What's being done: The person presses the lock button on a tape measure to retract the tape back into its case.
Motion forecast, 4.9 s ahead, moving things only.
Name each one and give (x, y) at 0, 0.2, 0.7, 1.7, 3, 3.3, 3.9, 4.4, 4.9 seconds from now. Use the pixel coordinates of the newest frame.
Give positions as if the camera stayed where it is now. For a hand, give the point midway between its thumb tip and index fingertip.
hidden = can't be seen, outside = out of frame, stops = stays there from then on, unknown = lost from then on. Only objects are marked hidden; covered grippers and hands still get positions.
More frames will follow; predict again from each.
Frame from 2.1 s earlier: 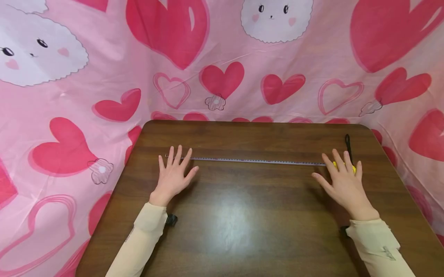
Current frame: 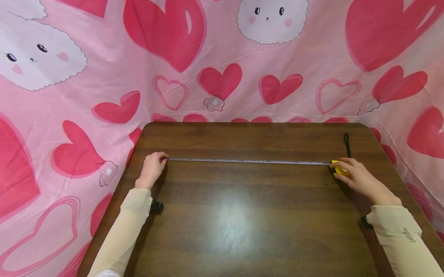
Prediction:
yellow tape measure: (340, 170) (340, 170) (341, 169) (342, 170) (337, 171) (336, 171) (332, 171) (329, 172) (325, 172)
left hand: (165, 159) (165, 160) (164, 161) (162, 160) (168, 162) (170, 162) (174, 162) (177, 163) (180, 161)
right hand: (337, 174) (337, 175) (336, 175) (337, 174) (335, 172) (334, 173) (329, 173) (326, 173) (322, 173)

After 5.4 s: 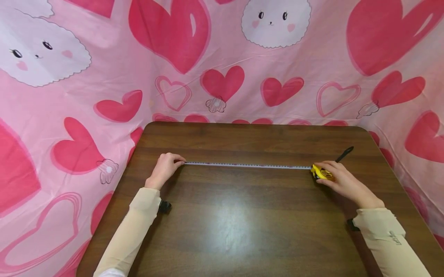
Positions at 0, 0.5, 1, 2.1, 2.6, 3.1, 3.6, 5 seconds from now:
yellow tape measure: (322, 174) (319, 173) (315, 172) (311, 173) (307, 172) (304, 172) (302, 171) (293, 171)
left hand: (183, 162) (187, 162) (190, 162) (201, 162) (205, 163) (210, 162) (215, 163) (224, 165)
right hand: (319, 174) (316, 174) (312, 174) (308, 174) (305, 173) (302, 172) (299, 172) (291, 171)

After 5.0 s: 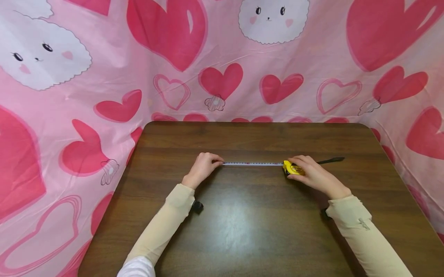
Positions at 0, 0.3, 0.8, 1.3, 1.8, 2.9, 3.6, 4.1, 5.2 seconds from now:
yellow tape measure: (293, 169) (292, 169) (288, 170) (285, 170) (282, 170) (275, 171) (270, 172) (267, 173) (265, 175)
left hand: (223, 163) (226, 163) (229, 164) (232, 164) (235, 165) (243, 166) (249, 167) (253, 168) (257, 168)
right hand: (290, 169) (288, 169) (285, 170) (282, 170) (279, 171) (271, 172) (266, 173) (262, 174) (260, 177)

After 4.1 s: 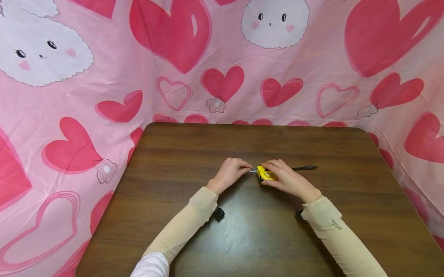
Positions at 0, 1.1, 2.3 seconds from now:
yellow tape measure: (266, 175) (264, 176) (309, 165)
left hand: (253, 169) (257, 170) (224, 168)
right hand: (262, 176) (260, 178) (307, 166)

